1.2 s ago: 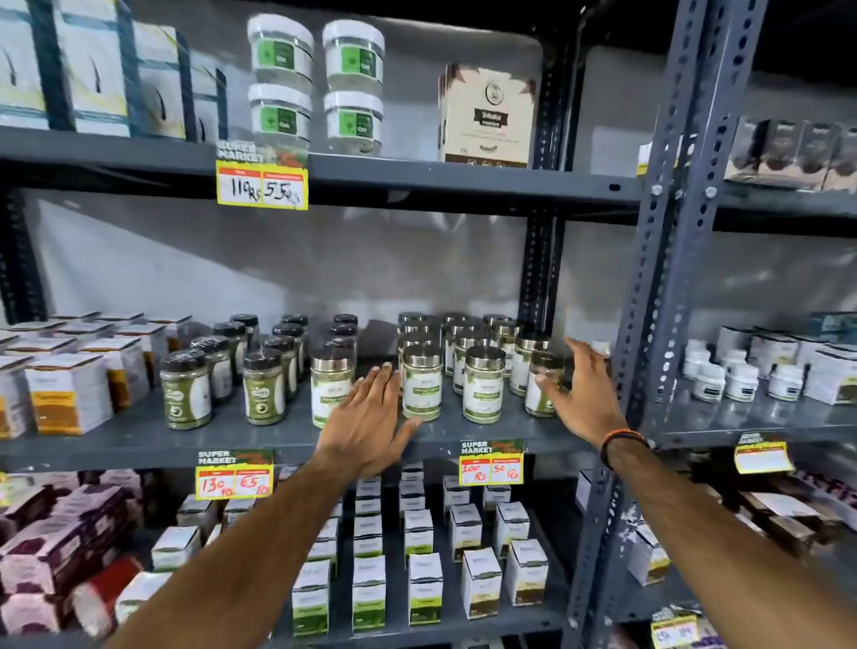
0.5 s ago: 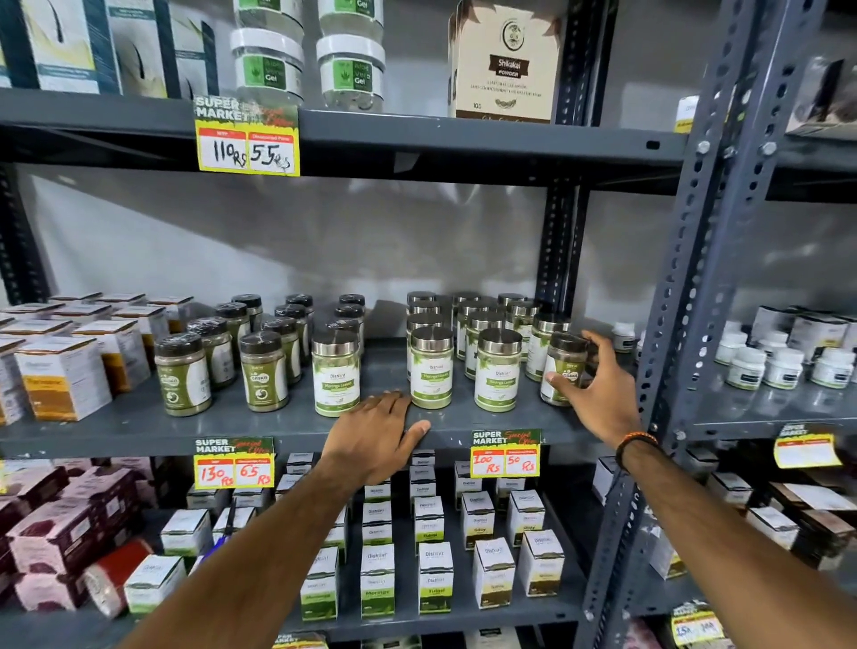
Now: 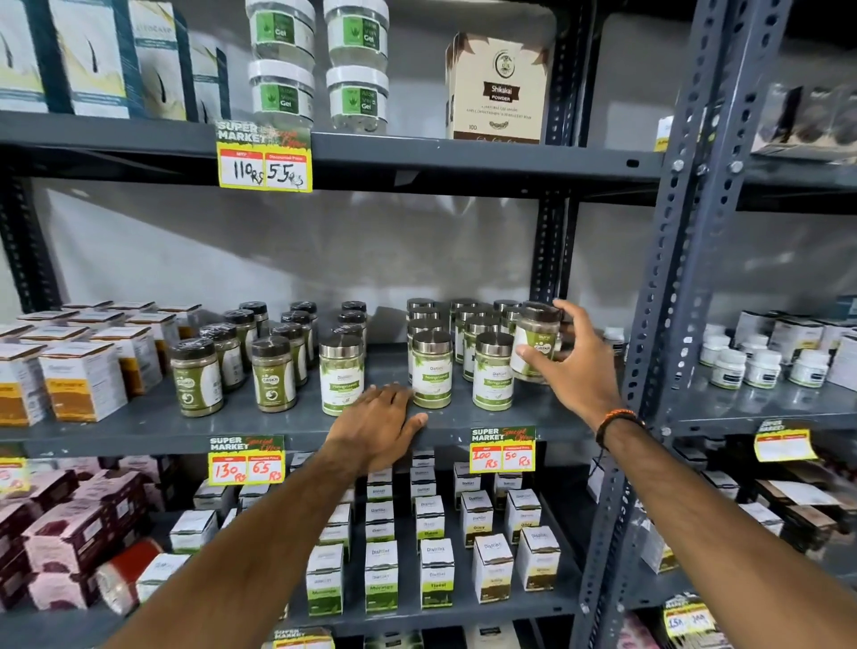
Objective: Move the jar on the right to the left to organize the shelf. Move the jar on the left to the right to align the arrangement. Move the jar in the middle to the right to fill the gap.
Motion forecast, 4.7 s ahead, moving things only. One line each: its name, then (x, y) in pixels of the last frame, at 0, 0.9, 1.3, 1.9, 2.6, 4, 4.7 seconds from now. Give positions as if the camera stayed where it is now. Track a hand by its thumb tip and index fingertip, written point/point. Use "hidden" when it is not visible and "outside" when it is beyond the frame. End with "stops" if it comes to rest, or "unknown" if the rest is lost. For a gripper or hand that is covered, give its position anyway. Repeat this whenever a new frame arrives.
olive-green jar with dark lid: (536, 341) (283, 381) (287, 387) stops
white-labelled jar with silver lid: (341, 375) (341, 375) (341, 375) (341, 375) (347, 372) (561, 378) (558, 372)
left hand: (423, 411)/(408, 389) (157, 405)/(133, 369) (173, 427)/(159, 407) (174, 430)/(162, 405) (170, 425)/(153, 400) (421, 420)/(395, 394) (420, 420)/(395, 393)
right hand: (519, 349)/(555, 301) (264, 393)/(300, 336) (263, 400)/(306, 341) (317, 375)/(349, 347) (327, 390)/(370, 353) (544, 393)/(579, 368) (538, 404)/(560, 388)

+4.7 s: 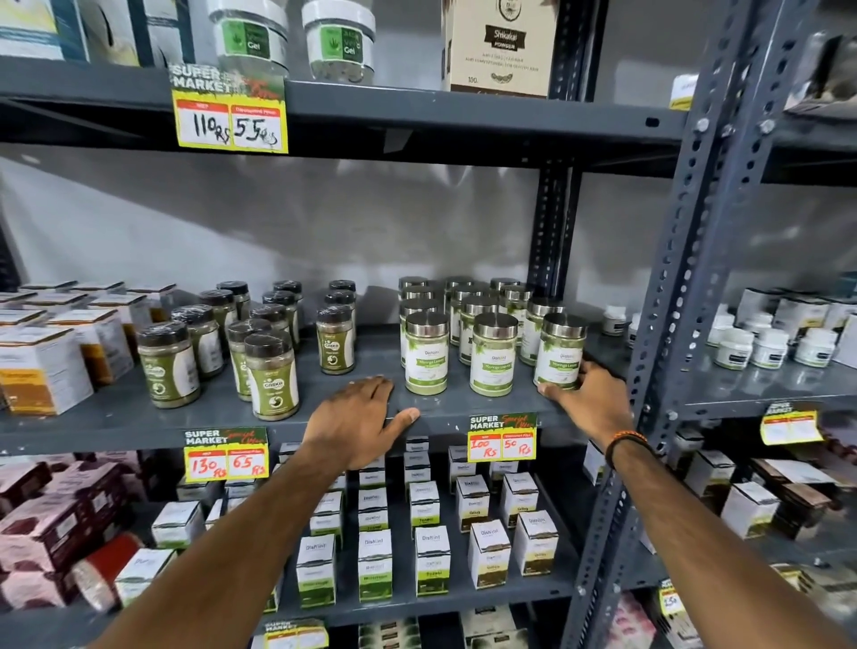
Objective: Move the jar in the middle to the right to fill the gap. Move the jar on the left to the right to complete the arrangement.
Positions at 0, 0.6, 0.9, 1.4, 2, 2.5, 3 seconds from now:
olive-green jar with dark lid: (272, 376) (272, 376) (272, 376) (272, 376) (272, 373) (301, 366) (326, 358)
left hand: (415, 409)/(387, 379) (415, 408)/(386, 378) (418, 403)/(383, 362) (246, 327)/(207, 273) (154, 403)/(123, 364) (157, 415)/(143, 392) (157, 413)/(144, 392)
right hand: (539, 389)/(562, 372) (539, 392)/(562, 372) (535, 384)/(569, 359) (318, 375)/(359, 330) (244, 409)/(300, 357) (276, 399)/(312, 369) (308, 399)/(333, 379)

